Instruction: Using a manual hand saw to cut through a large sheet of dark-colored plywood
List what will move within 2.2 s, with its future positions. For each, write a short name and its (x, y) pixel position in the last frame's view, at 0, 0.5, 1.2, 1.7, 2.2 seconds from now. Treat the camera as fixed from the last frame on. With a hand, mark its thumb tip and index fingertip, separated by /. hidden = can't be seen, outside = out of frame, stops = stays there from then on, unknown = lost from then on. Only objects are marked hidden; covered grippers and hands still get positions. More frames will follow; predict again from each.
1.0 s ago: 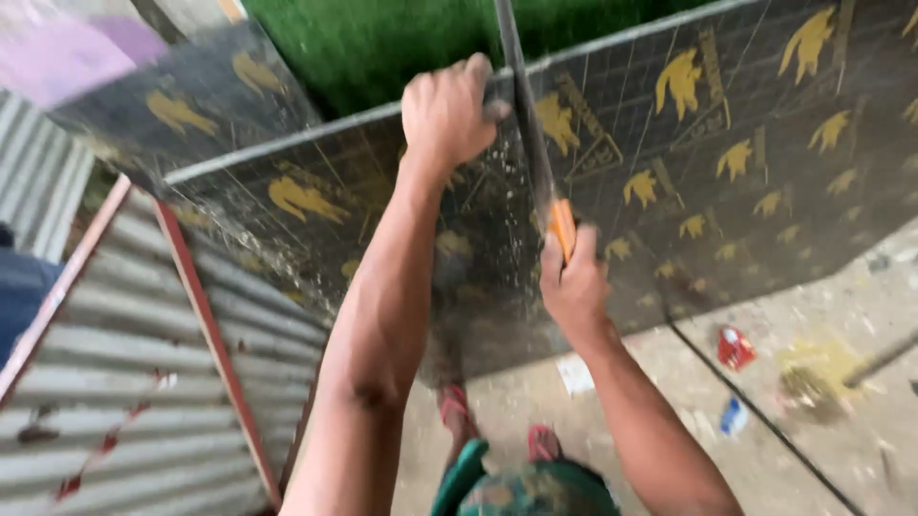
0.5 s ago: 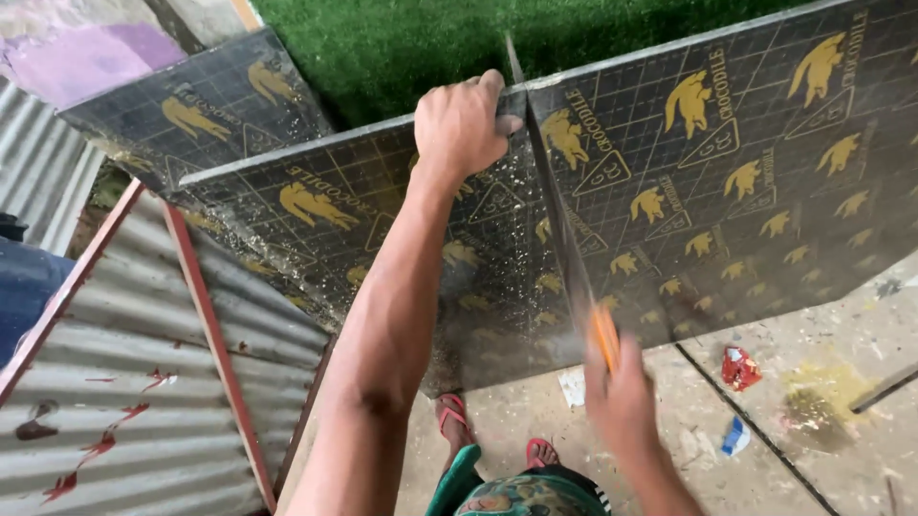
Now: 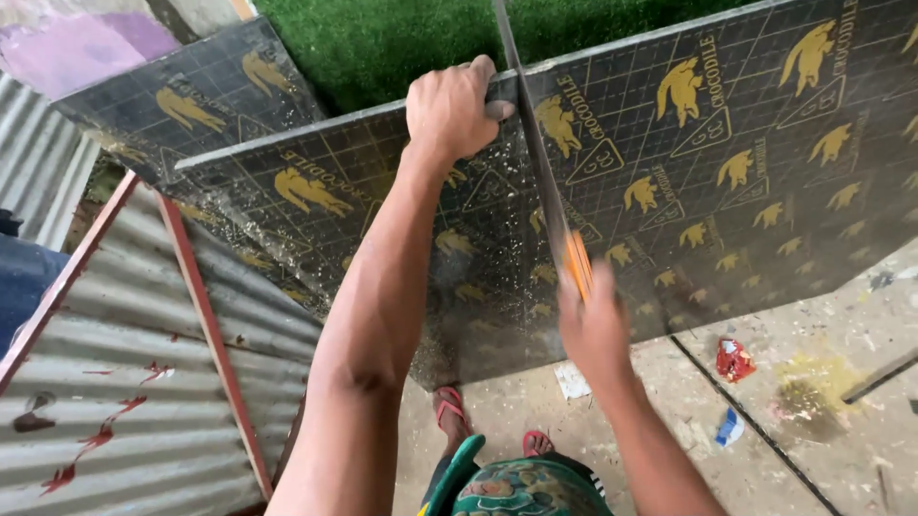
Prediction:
hand saw with orange handle: (538, 152) (525, 97) (524, 97) (544, 210) (533, 140)
right hand: (569, 283)/(574, 287) (546, 204)/(565, 214) (541, 199)/(559, 207) (580, 325)/(589, 324) (560, 272)/(570, 281)

